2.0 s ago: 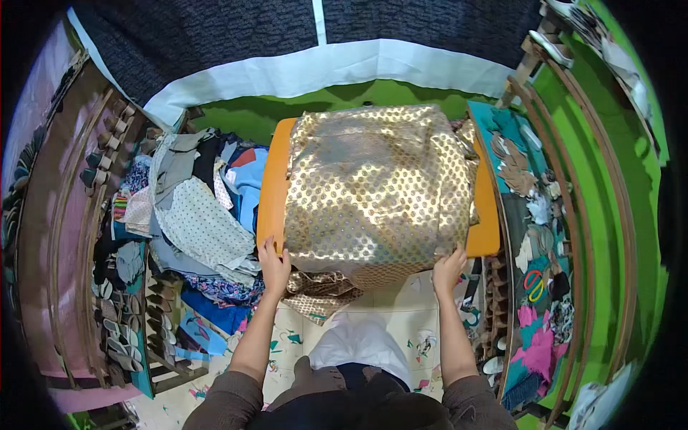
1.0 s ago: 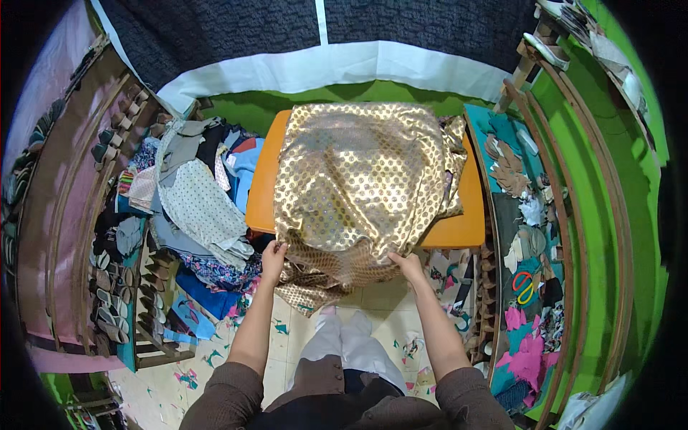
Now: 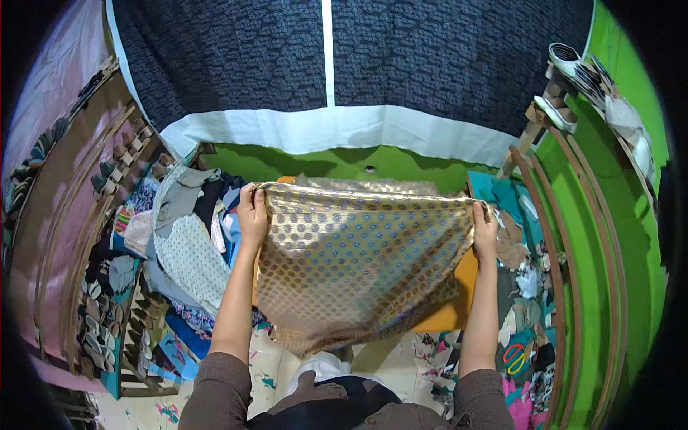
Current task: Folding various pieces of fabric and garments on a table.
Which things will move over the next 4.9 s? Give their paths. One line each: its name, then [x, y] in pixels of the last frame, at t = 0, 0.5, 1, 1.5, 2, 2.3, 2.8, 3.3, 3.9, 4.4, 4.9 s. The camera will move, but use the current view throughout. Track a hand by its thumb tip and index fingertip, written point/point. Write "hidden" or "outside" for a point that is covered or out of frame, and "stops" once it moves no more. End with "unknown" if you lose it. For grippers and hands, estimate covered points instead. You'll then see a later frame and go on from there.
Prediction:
gold patterned fabric: [360, 256] [354, 243] [356, 232] [359, 246] [363, 245] [361, 246] [360, 258] [364, 266] [356, 271] [361, 262] [357, 266]
left hand: [260, 190]/[260, 185] [300, 173]/[296, 174] [307, 179]/[299, 171] [326, 207]/[321, 193] [361, 226]/[357, 211] [373, 300]/[376, 285] [368, 332]/[364, 325] [404, 348]/[405, 341] [410, 367]/[404, 365] [267, 321]/[257, 311] [270, 304]/[249, 295]
right hand: [477, 202]/[470, 209] [425, 174]/[427, 180] [415, 187]/[430, 193] [419, 217]/[423, 205] [427, 229]/[436, 217] [405, 288]/[408, 274] [419, 292]/[417, 286] [402, 327]/[397, 328] [416, 328]/[417, 320] [451, 320]/[452, 313] [419, 327]/[429, 316]

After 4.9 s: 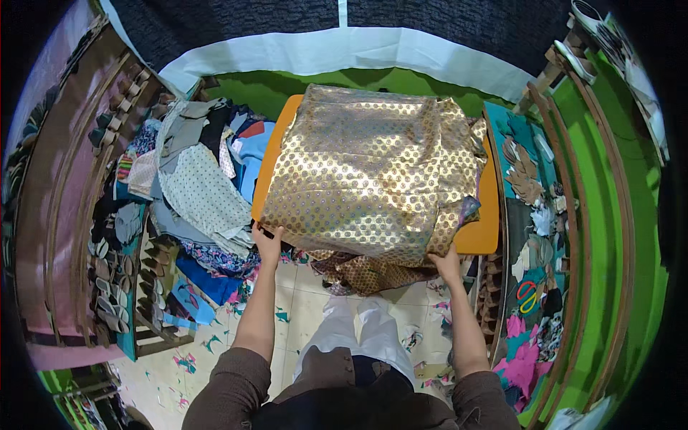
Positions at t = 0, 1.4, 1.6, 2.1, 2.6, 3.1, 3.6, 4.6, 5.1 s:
gold patterned fabric: [371, 181] [392, 141] [396, 137] [392, 148] [387, 152] [385, 153] [375, 168] [392, 179] [410, 188]
left hand: [280, 227]/[258, 219] [257, 80]/[253, 82] [273, 75]/[269, 78] [291, 91]/[282, 89] [367, 118]/[362, 107] [340, 123]/[329, 114] [303, 218]/[296, 199] [408, 257]/[416, 243] [404, 246]/[406, 240]
right hand: [436, 247]/[445, 237] [530, 99]/[533, 101] [507, 86]/[518, 92] [476, 115]/[491, 118] [412, 121]/[416, 111] [437, 129]/[443, 123] [439, 223]/[448, 208] [476, 260]/[475, 253] [498, 251]/[499, 246]

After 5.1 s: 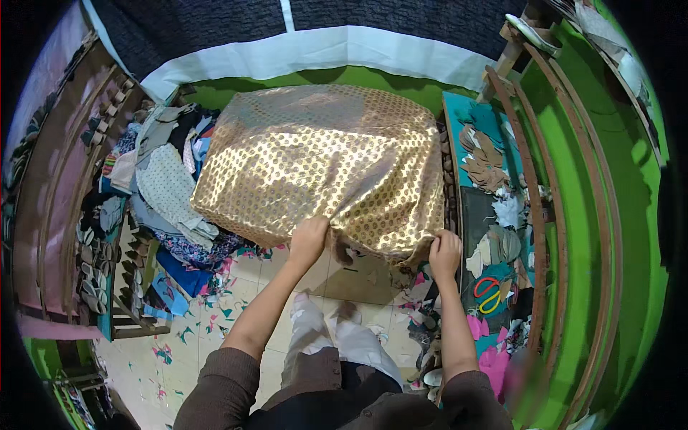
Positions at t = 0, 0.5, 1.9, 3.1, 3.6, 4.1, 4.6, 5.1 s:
gold patterned fabric: [328, 172] [325, 173] [300, 154] [305, 149] [306, 153] [299, 148] [310, 132] [319, 128]
left hand: [324, 229]/[325, 223] [328, 214]/[330, 206] [242, 222]/[246, 215] [214, 161]/[219, 148] [206, 165]/[209, 152] [200, 159]/[203, 146] [223, 100]/[225, 93] [267, 89]/[267, 79]
right hand: [438, 240]/[439, 235] [384, 235]/[390, 225] [426, 182]/[426, 172] [353, 224]/[364, 202] [390, 230]/[393, 229] [433, 197]/[432, 184] [457, 102]/[456, 101] [411, 94]/[414, 89]

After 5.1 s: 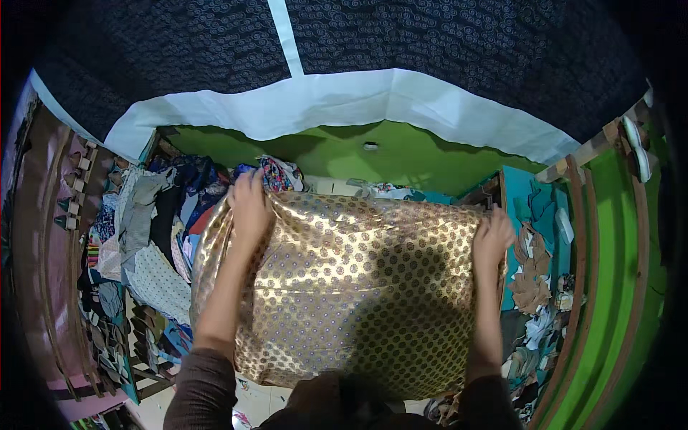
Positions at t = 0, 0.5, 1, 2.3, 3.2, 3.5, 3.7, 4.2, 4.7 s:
gold patterned fabric: [355, 292] [346, 296] [319, 294] [279, 299] [291, 306] [272, 307] [291, 310] [333, 324] [349, 328]
left hand: [267, 197]/[264, 179] [268, 231]/[258, 213] [210, 261]/[199, 248] [229, 316]/[227, 300] [187, 275]/[193, 272] [157, 244]/[153, 234] [237, 315]/[232, 292] [274, 354]/[269, 339] [318, 382]/[318, 371]
right hand: [483, 218]/[487, 209] [421, 240]/[431, 222] [310, 238]/[317, 218] [248, 315]/[256, 291] [260, 322]/[259, 305] [256, 330]/[256, 310] [286, 335]/[292, 317] [418, 367]/[429, 352] [414, 380]/[420, 368]

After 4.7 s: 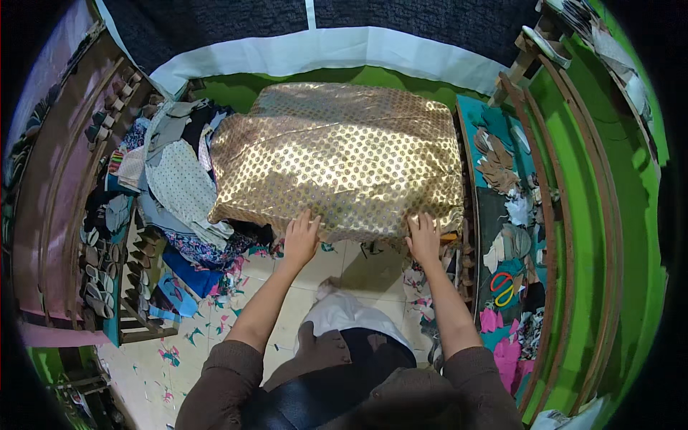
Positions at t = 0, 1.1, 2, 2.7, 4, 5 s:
gold patterned fabric: [344, 163] [325, 135] [322, 136] [327, 130] [333, 142] [341, 147]
left hand: [317, 239]/[317, 216] [266, 175]/[266, 164] [317, 168]/[318, 141] [273, 147]/[282, 132] [307, 169]/[319, 156] [338, 115]/[338, 108]
right hand: [408, 238]/[411, 216] [451, 135]/[451, 132] [356, 140]/[360, 129] [355, 146]/[347, 129] [332, 194]/[349, 186] [336, 184]/[339, 184]

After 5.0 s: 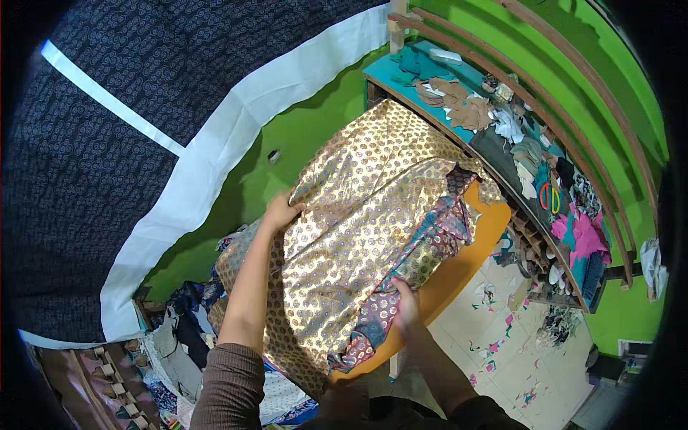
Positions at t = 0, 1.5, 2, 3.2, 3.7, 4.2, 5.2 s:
gold patterned fabric: [349, 239] [515, 427] [364, 285] [325, 247] [343, 243] [338, 248] [343, 259]
left hand: [306, 208]/[294, 198] outside [246, 257]/[233, 260] [344, 232]/[341, 238] [372, 187]/[341, 196] [364, 194]/[368, 208] [370, 300]/[359, 295]
right hand: [392, 281]/[390, 275] [643, 215]/[631, 170] [361, 153]/[365, 155] [355, 144]/[354, 147] [374, 151]/[378, 156] [364, 150]/[363, 153] [367, 229]/[355, 207]

